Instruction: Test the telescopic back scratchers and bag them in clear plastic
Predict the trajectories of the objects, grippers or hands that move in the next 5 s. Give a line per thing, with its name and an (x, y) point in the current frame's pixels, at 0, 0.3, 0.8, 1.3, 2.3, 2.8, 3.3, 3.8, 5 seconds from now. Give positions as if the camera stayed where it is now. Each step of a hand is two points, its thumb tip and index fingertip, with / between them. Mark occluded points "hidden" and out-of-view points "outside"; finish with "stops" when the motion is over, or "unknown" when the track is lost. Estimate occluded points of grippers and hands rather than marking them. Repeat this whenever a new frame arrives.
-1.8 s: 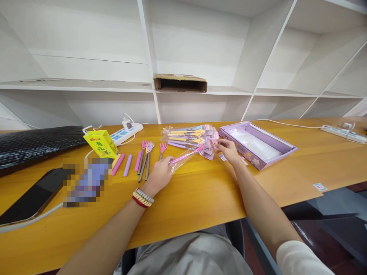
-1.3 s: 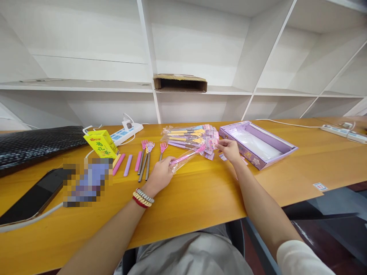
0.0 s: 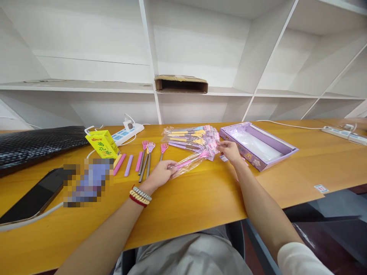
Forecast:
pink back scratcher in clear plastic bag: (194, 159) (195, 159) (195, 160) (195, 161) (195, 161) (190, 149) (188, 129) stops
left hand: (180, 169)/(180, 167) (179, 168)/(180, 167) (180, 169)/(181, 168) (183, 170)/(184, 170) (183, 170)/(184, 171) (173, 151)/(169, 148) (174, 130)/(172, 128) (174, 131)/(175, 132) (164, 150)/(165, 147)
right hand: (216, 148)/(217, 146) (216, 146)/(217, 145) (215, 146)/(215, 146) (215, 146)/(217, 148) (216, 147)/(217, 147) (213, 140)/(214, 140) (207, 126)/(208, 127) (204, 128)/(207, 128) (210, 145)/(208, 146)

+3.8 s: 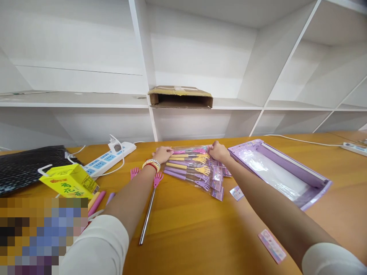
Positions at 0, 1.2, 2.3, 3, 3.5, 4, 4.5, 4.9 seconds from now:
pink back scratcher in clear plastic bag: (192, 151) (190, 159) stops
pink-claw telescopic back scratcher: (150, 205) (150, 205) (150, 205) (150, 205) (164, 212) (173, 205) (195, 211) (195, 209)
left hand: (174, 152)/(174, 153) (159, 185)/(161, 179) (158, 203)/(150, 204) (162, 209)/(155, 212) (172, 211)/(160, 216) (174, 210)/(167, 214) (181, 217)/(177, 214) (180, 213)/(174, 214)
right hand: (210, 149)/(212, 148) (219, 177)/(216, 177) (213, 187)/(210, 188) (205, 198)/(204, 199) (202, 203)/(202, 204) (198, 204)/(201, 207) (203, 197)/(201, 202) (201, 198)/(200, 202)

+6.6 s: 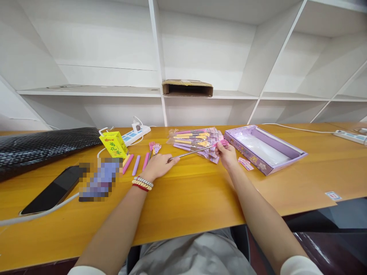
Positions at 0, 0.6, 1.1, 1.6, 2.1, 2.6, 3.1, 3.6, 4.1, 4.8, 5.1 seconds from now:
pink-claw telescopic back scratcher: (197, 151) (219, 143) (222, 137) (224, 144) (215, 145) (190, 153) (180, 155) stops
left hand: (178, 159)/(170, 166) (153, 150)/(148, 160) (150, 150)/(149, 157) (155, 154)/(153, 153) (155, 154)/(154, 152) (182, 158)/(180, 159) (174, 157)/(173, 157) (174, 158)/(173, 158) (178, 158)/(178, 156) (179, 160)/(178, 156) (178, 156)/(172, 160)
right hand: (218, 142)/(217, 147) (293, 128)/(287, 134) (300, 117)/(295, 121) (318, 123)/(296, 122) (300, 127)/(289, 127) (209, 135)/(203, 142) (192, 149)/(188, 154) (193, 148)/(194, 152) (197, 146)/(197, 150) (191, 149)/(189, 152) (191, 148)/(188, 153)

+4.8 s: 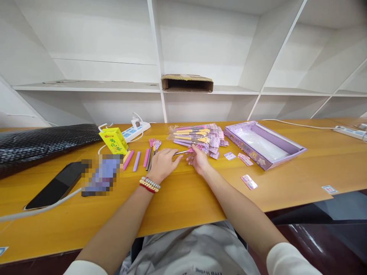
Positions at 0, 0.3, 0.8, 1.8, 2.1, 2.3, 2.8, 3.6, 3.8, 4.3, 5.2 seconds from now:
pink-claw telescopic back scratcher: (182, 153) (181, 152) (223, 132) (191, 149) (190, 151) (192, 151) (194, 149) (194, 153) (194, 154) (195, 156) (195, 158)
left hand: (179, 156)/(178, 151) (178, 152)/(172, 156) (146, 142)/(144, 151) (183, 148)/(175, 155) (182, 154)/(178, 155) (183, 157)/(184, 154) (186, 158)/(183, 155) (189, 164)/(189, 160) (192, 172)/(192, 165) (188, 163)/(185, 169) (147, 151)/(141, 154)
right hand: (191, 144)/(189, 148) (191, 143)/(188, 149) (300, 106)/(294, 111) (202, 134)/(200, 140) (195, 149)/(199, 145) (197, 147)/(198, 148) (201, 144)/(200, 146) (194, 152)/(193, 151) (195, 150)/(193, 151) (196, 149)/(194, 153) (194, 150)/(194, 155)

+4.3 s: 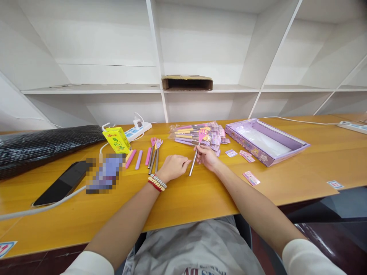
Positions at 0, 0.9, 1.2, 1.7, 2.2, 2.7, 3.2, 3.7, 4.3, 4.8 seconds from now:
pink-claw telescopic back scratcher: (196, 153) (196, 155) (196, 155) (195, 155) (211, 143) (206, 145) (206, 145) (206, 146) (202, 146) (196, 144)
pink handle sleeve: (148, 157) (148, 157) (148, 154) (149, 151) (176, 152) (175, 153) (176, 154) (176, 153) (174, 156) (169, 153)
left hand: (190, 161)/(186, 167) (149, 149)/(143, 152) (152, 149)/(144, 155) (153, 147)/(146, 153) (176, 154)/(176, 152) (175, 154)/(175, 153) (176, 154)/(177, 153) (175, 154)/(178, 152) (180, 155)/(182, 148) (176, 152)/(177, 150)
right hand: (197, 146)/(195, 150) (195, 147)/(195, 153) (194, 147)/(195, 153) (194, 147)/(195, 153) (211, 140)/(211, 141) (208, 141)/(208, 143) (208, 141)/(208, 143) (208, 142)/(208, 145) (204, 144)/(206, 144) (215, 135)/(209, 137)

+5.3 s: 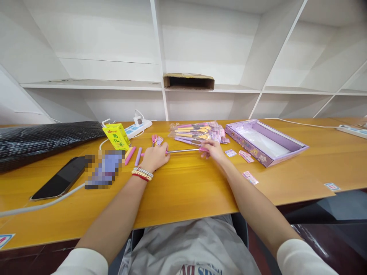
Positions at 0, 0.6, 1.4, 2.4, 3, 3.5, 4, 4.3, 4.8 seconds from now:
pink-claw telescopic back scratcher: (189, 150) (189, 148) (190, 152) (195, 154) (199, 146) (199, 148) (188, 149) stops
pink handle sleeve: (164, 153) (162, 149) (159, 154) (176, 155) (182, 152) (191, 162) (188, 161) (187, 161) (186, 160)
left hand: (169, 154)/(167, 151) (165, 150)/(166, 146) (157, 152)/(159, 154) (179, 155)/(178, 159) (184, 154)/(179, 161) (202, 166)/(189, 168) (201, 166)/(190, 169) (199, 164)/(189, 169) (197, 163)/(188, 168)
right hand: (201, 146)/(201, 144) (202, 146)/(203, 145) (200, 154)/(203, 151) (198, 154)/(200, 154) (219, 139)/(206, 140) (208, 122)/(205, 138) (183, 118)/(191, 132) (179, 122)/(189, 131) (177, 119)/(185, 132)

